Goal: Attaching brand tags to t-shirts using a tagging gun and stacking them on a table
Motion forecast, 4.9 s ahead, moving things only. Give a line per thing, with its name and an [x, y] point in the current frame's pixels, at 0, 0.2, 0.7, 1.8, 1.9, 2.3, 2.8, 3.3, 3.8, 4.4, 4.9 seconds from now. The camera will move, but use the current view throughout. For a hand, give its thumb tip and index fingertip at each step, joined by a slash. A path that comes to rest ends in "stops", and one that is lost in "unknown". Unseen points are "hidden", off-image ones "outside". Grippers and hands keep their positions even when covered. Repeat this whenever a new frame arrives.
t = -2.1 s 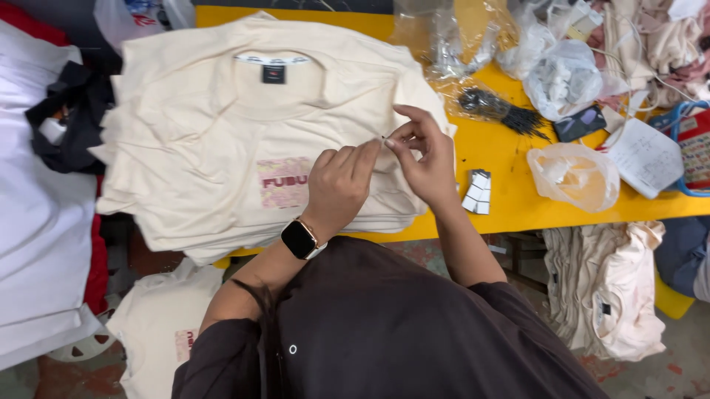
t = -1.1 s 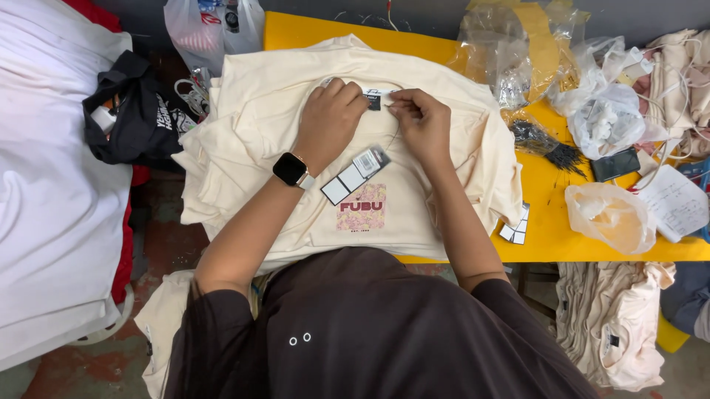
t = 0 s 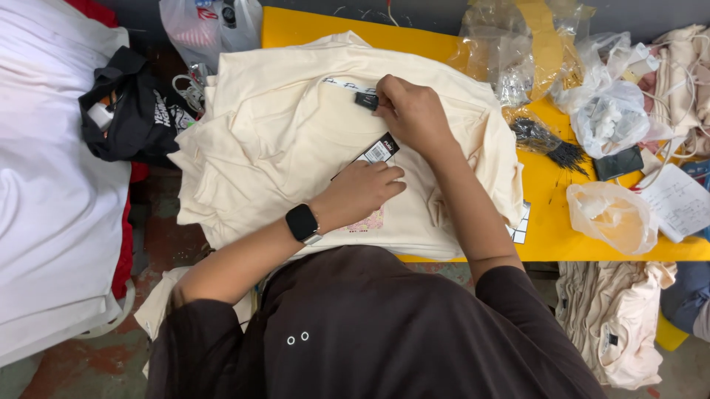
cream FUBU t-shirt: [355, 153] [355, 153] [355, 153] [355, 153] [355, 153] [356, 162] [391, 218] outside outside outside outside
black and white hang tags: [372, 156] [375, 152] [361, 154] [349, 161] [349, 164] [357, 161] hidden hidden hidden hidden outside
left hand: [381, 191]/[393, 187] [377, 188]/[383, 186] [366, 138]/[368, 140] [347, 120]/[349, 126] [346, 123]/[347, 128] [251, 219]/[229, 241] [198, 319]/[201, 319] outside outside outside outside
right hand: [379, 112]/[383, 97] [367, 121]/[374, 92] [353, 89]/[349, 83] [354, 109]/[351, 116] [355, 116]/[352, 120] [459, 237]/[482, 235] [600, 220]/[588, 192] [295, 321]/[282, 320] [202, 336]/[179, 326] [283, 336]/[275, 339] [92, 295]/[88, 303]

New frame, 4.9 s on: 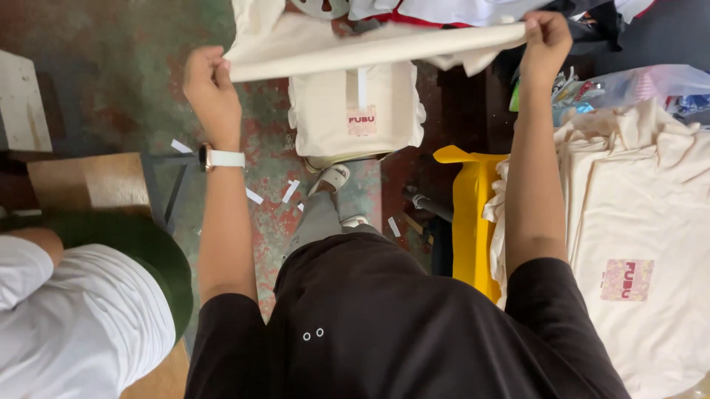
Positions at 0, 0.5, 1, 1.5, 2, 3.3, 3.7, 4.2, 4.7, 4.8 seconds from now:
cream FUBU t-shirt: [372, 47] [369, 75] stops
black and white hang tags: hidden hidden hidden hidden [497, 396] outside outside [635, 315] [658, 289] [653, 287]
left hand: [220, 71]/[223, 62] [301, 180]/[300, 183] [461, 243]/[465, 241] [503, 386]/[500, 381] [520, 398]/[522, 394] outside outside [691, 328]/outside outside [705, 291]/outside
right hand: [528, 25]/[525, 22] [433, 181]/[438, 169] [476, 332]/[474, 329] [504, 377]/[510, 383] outside outside outside [705, 368]/outside outside [702, 304]/[702, 305]

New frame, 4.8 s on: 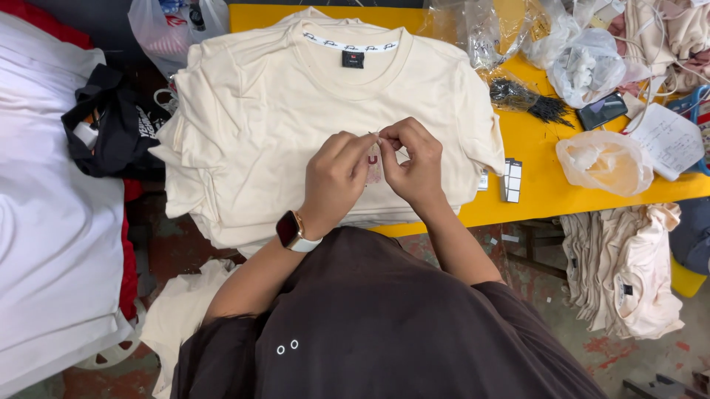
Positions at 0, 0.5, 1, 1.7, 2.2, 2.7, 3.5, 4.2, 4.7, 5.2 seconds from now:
black and white hang tags: [371, 146] [331, 132] [359, 130] [359, 130] [367, 106] [350, 110] [343, 103] [344, 102] [343, 103] [345, 110]
left hand: [362, 146]/[374, 135] [373, 138]/[372, 142] [346, 73]/[347, 52] [350, 52]/[352, 56] [385, 132]/[391, 135] [348, 68]/[347, 68] [322, 61]/[327, 62] [326, 67]/[321, 60] [329, 66]/[330, 63] [327, 64]/[326, 70]
right hand: [379, 134]/[379, 137] [373, 122]/[372, 121] [379, 57]/[374, 48] [367, 63]/[365, 33] [362, 60]/[366, 33] [331, 40]/[335, 34] [341, 45]/[335, 48] [344, 41]/[341, 45] [343, 49]/[336, 52] [334, 52]/[327, 55]

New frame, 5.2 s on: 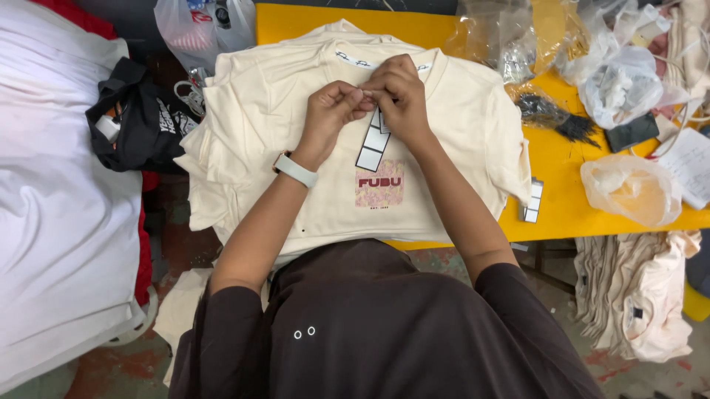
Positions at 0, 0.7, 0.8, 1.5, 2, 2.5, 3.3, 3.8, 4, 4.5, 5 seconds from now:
cream FUBU t-shirt: [366, 142] [371, 145] [369, 151] [371, 165] [421, 225] [230, 392] [170, 386] [208, 329] stops
black and white hang tags: [375, 141] [387, 143] [386, 153] [392, 180] [398, 257] outside outside hidden hidden hidden hidden
left hand: [360, 94]/[358, 99] [253, 229]/[242, 226] [255, 225]/[246, 230] [272, 262]/[268, 254] [278, 335]/[265, 341] unknown
right hand: [370, 85]/[362, 88] [511, 211]/[525, 217] [526, 204]/[540, 209] [564, 192]/[574, 170] [646, 186]/[660, 161] [301, 315]/[291, 309] [152, 289]/[147, 295] [274, 281]/[267, 276] [333, 318]/[326, 313] [503, 212]/[507, 204] [511, 197]/[513, 191]

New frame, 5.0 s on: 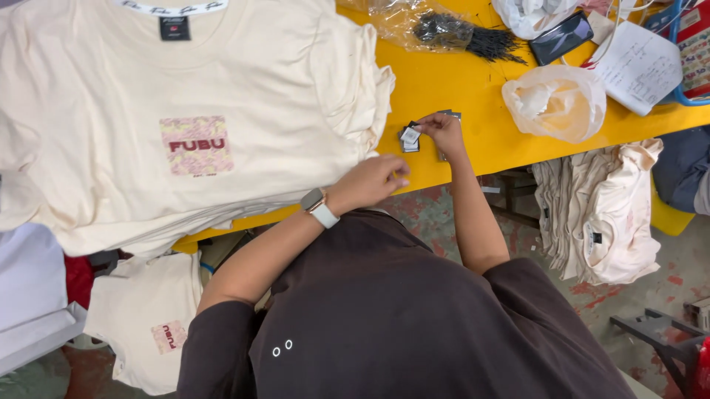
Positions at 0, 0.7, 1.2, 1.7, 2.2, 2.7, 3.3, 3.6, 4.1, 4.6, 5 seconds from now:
black and white hang tags: hidden [446, 139] [440, 127] [429, 122] [421, 118] [391, 125] [303, 137] [250, 151] [161, 137] [199, 120] [199, 120]
left hand: [407, 183]/[407, 170] [432, 115]/[427, 111] [453, 106]/[450, 102] [443, 99]/[444, 80] [436, 96]/[438, 74] [395, 100]/[396, 86] [288, 131]/[288, 121] [223, 130]/[220, 120] [175, 133]/[179, 132] [157, 62]/[146, 45] [157, 31]/[159, 35]
right hand: [416, 128]/[417, 121] [451, 120]/[458, 115] [476, 86]/[477, 84] [505, 74]/[509, 73] outside [433, 89]/[433, 89] [306, 120]/[305, 125] [240, 118]/[239, 122] [208, 111]/[203, 110] [203, 26]/[194, 18] [194, 35]/[184, 15]

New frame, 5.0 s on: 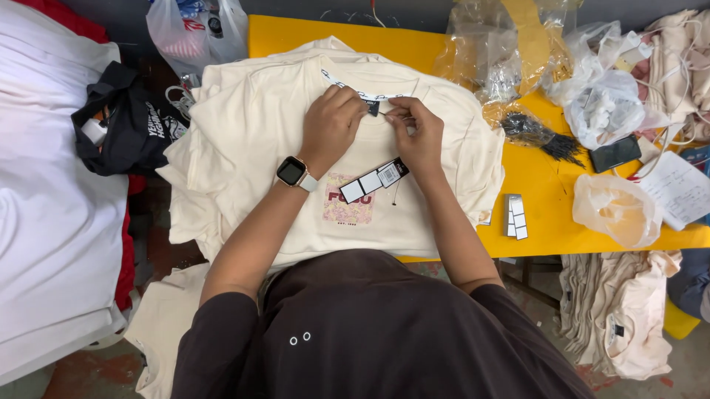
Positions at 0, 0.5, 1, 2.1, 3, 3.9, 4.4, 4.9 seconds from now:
cream FUBU t-shirt: [349, 164] [349, 164] [349, 164] [349, 164] [349, 164] [344, 170] [366, 195] outside
black and white hang tags: [373, 181] [373, 181] [392, 156] [356, 154] [350, 158] [363, 169] hidden hidden
left hand: [365, 109]/[365, 112] [369, 110]/[369, 111] [400, 179]/[401, 186] [340, 103]/[340, 101] [343, 107]/[345, 105] [208, 241]/[207, 240] [192, 322]/[170, 344] outside
right hand: [387, 116]/[390, 102] [389, 125]/[391, 100] [388, 125]/[389, 109] [350, 89]/[349, 89] [351, 92]/[347, 98] [467, 242]/[480, 250] [569, 212]/[594, 178] [303, 264]/[290, 245]

